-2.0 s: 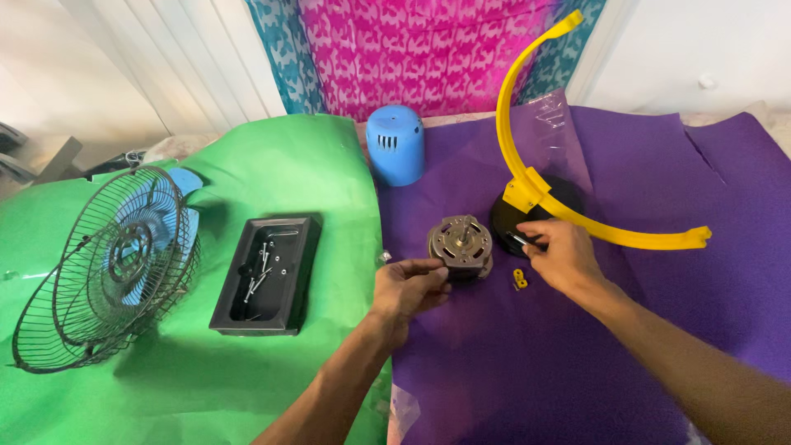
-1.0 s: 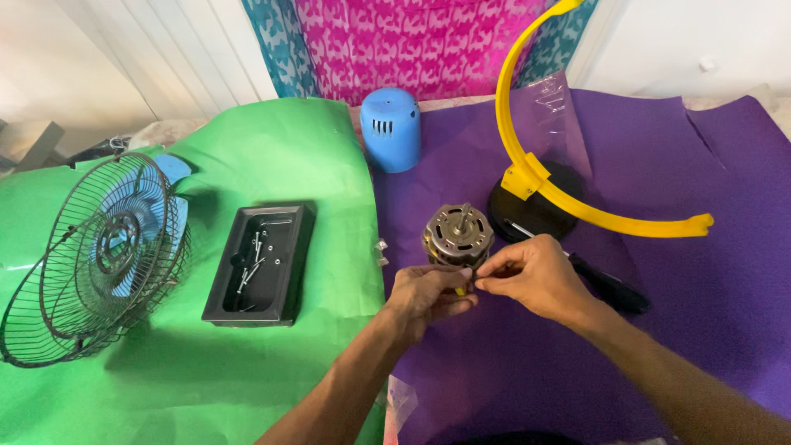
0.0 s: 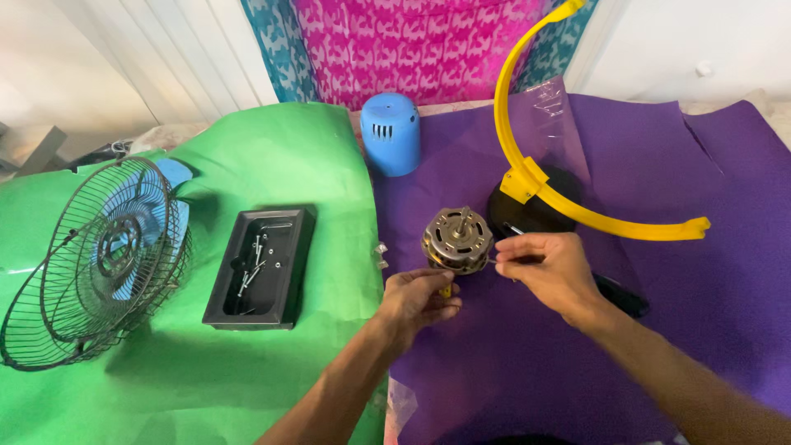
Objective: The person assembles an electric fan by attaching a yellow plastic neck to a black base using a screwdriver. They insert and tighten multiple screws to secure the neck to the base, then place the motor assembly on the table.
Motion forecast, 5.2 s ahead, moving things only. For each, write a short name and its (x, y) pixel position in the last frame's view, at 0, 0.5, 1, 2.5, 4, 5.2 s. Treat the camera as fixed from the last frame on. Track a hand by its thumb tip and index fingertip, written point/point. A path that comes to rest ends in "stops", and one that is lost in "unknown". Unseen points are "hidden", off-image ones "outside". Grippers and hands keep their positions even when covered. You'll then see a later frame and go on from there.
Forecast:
small yellow plastic clip: (445, 290) (418, 282) (425, 262) hidden (512, 291) (512, 291)
left hand: (447, 274)/(450, 278) (421, 260)/(427, 263) (422, 261)/(430, 252) (430, 263)/(428, 257) (432, 264)/(432, 260) (440, 246)/(431, 243)
right hand: (501, 267)/(498, 250) (526, 262)/(527, 250) (506, 268)/(509, 254) (493, 259)/(492, 265) (497, 255)/(492, 252) (490, 250)/(482, 252)

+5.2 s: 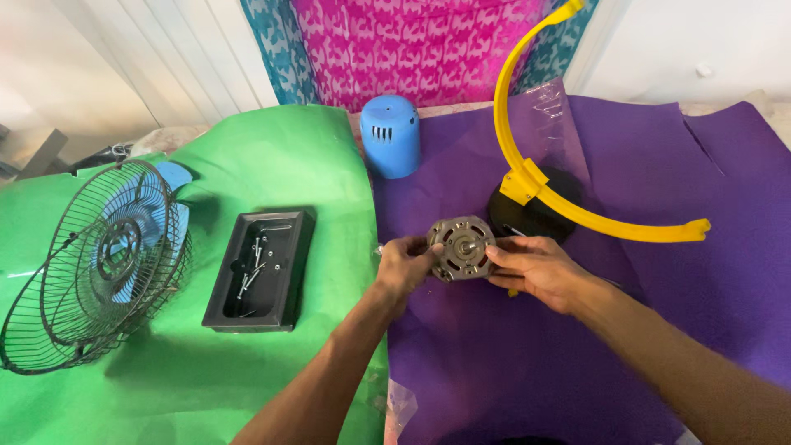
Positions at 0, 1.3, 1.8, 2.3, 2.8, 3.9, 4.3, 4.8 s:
metal fan motor: (462, 247) (463, 249) (461, 250) (460, 232) (459, 243) (452, 228) (452, 228) (465, 237)
left hand: (441, 245)/(432, 243) (444, 241)/(434, 252) (449, 255)/(437, 254) (445, 257)/(422, 215) (439, 275)/(427, 235) (549, 270)/(532, 251) (505, 222)/(512, 252) (470, 273)/(432, 191)
right hand: (491, 249)/(483, 252) (488, 239)/(484, 258) (486, 242)/(485, 254) (486, 248)/(487, 223) (482, 268)/(489, 235) (461, 296)/(461, 286) (459, 302)/(468, 300) (519, 247)/(517, 222)

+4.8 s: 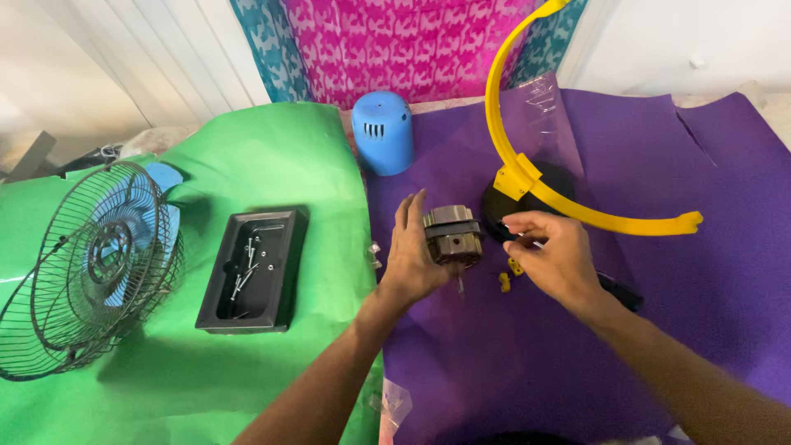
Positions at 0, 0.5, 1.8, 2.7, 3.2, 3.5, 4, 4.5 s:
metal fan motor: (452, 236) (450, 212) (414, 175) stops
small yellow plastic clip: (504, 283) (501, 279) (453, 219) (451, 246) (463, 250) (470, 236) (465, 226) (458, 188)
small yellow plastic clip: (515, 266) (515, 266) hidden (462, 235) (469, 233) (473, 232) (479, 230) (468, 203)
left hand: (458, 272)/(419, 190) (454, 238)/(439, 178) (442, 210)/(459, 206) (441, 233)/(453, 228) (294, 225)/(286, 224) (256, 252)/(242, 246) (337, 208)/(338, 205) (456, 197)/(465, 193)
right hand: (507, 245)/(505, 220) (502, 282)/(512, 247) (455, 232)/(457, 199) (465, 244)/(446, 232) (458, 257)/(450, 251) (464, 244)/(460, 239) (469, 220)/(461, 216) (476, 212)/(466, 182)

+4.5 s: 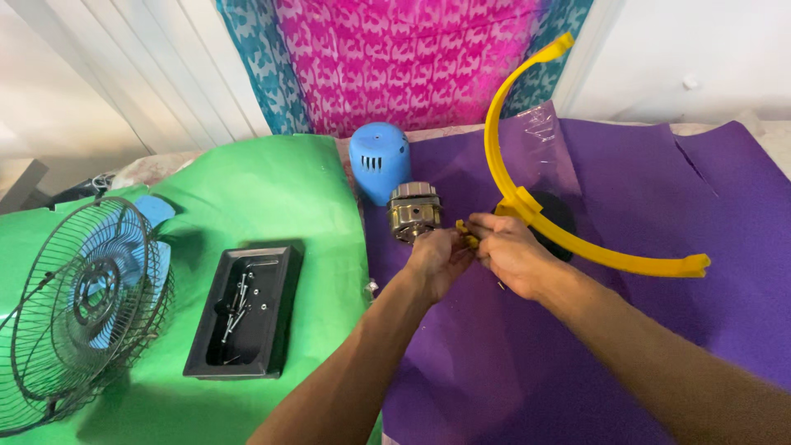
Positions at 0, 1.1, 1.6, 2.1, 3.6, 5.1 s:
yellow curved fan neck on black base: (520, 208) (519, 211) (520, 182) (478, 216) (461, 254) (475, 264)
black-handled screwdriver: (577, 328) (577, 328) (577, 328) (577, 328) (577, 328) (592, 301)
small yellow plastic clip: (461, 226) (468, 205) stops
left hand: (458, 233)/(468, 230) (434, 244)/(438, 229) (440, 246)/(445, 234) (493, 255)/(447, 215) (466, 275)/(459, 236) (460, 264)/(472, 234)
right hand: (480, 251)/(469, 219) (573, 223)/(547, 236) (576, 209)/(542, 205) (540, 248)/(500, 241) (479, 342)/(468, 354) (556, 250)/(542, 252)

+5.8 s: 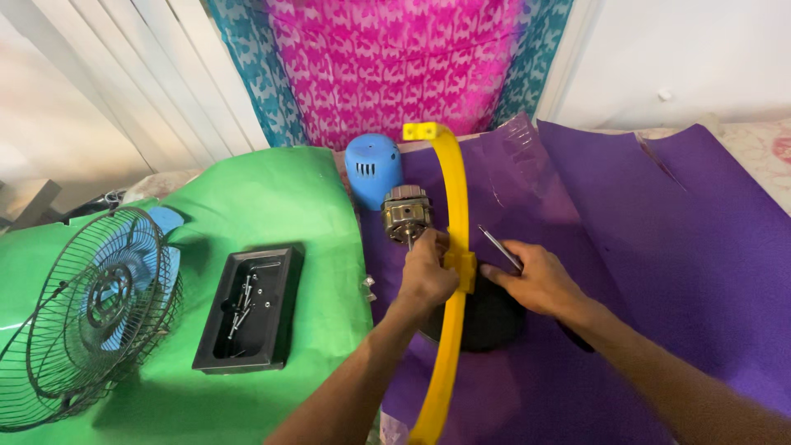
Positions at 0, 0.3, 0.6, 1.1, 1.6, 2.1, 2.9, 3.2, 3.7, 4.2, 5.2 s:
yellow curved fan neck on black base: (460, 271) (452, 273) (453, 272) (451, 264) (447, 260) (449, 270) (455, 281) stops
black-handled screwdriver: (539, 289) (533, 282) (535, 314) (560, 303) (562, 304) (551, 293) (534, 281) (540, 283) (534, 276) (536, 281) (544, 308)
left hand: (453, 269)/(447, 243) (452, 272)/(438, 250) (472, 282)/(444, 268) (460, 271)/(454, 254) (448, 275)/(451, 245) (459, 282)/(442, 260) (437, 266)/(442, 269) (435, 267)/(435, 264) (439, 271)/(440, 271) (437, 268)/(438, 273) (436, 273)/(437, 267)
right hand: (490, 272)/(495, 256) (496, 262)/(488, 247) (491, 280)/(480, 276) (491, 263)/(485, 272) (485, 263)/(479, 273) (494, 270)/(484, 281) (484, 272)/(480, 278) (477, 266)/(478, 286) (481, 268)/(478, 277) (479, 270)/(476, 278) (476, 270)/(484, 290)

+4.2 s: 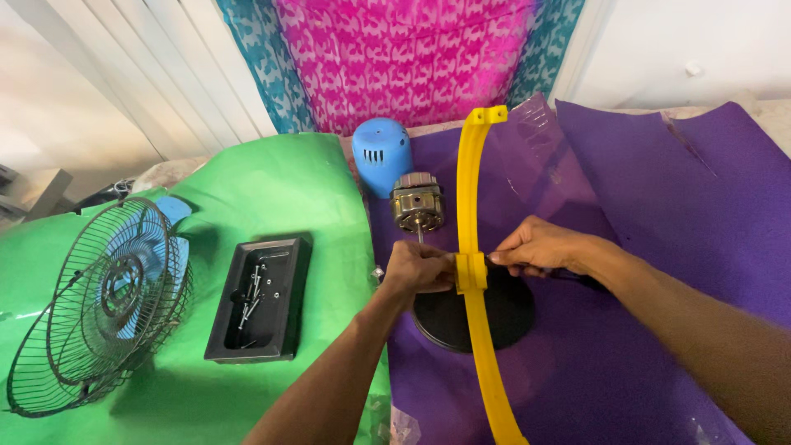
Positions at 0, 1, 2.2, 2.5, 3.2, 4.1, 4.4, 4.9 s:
yellow curved fan neck on black base: (471, 272) (472, 276) (471, 267) (472, 268) (461, 248) (460, 259) (463, 274) (461, 272)
black-handled screwdriver: (556, 272) (565, 301) (543, 275) (550, 275) (565, 278) (550, 271) (553, 277) (557, 292)
left hand: (452, 257)/(453, 263) (451, 262)/(452, 256) (500, 272)/(467, 253) (493, 272)/(462, 252) (461, 236)/(461, 232) (474, 256)/(452, 233) (471, 261)/(453, 249) (452, 250)/(449, 259)
right hand: (496, 259)/(492, 268) (492, 260)/(500, 280) (497, 260)/(494, 253) (513, 256)/(505, 244) (521, 234)/(512, 227) (502, 254)/(484, 250) (507, 264)/(493, 263) (505, 272)/(493, 275)

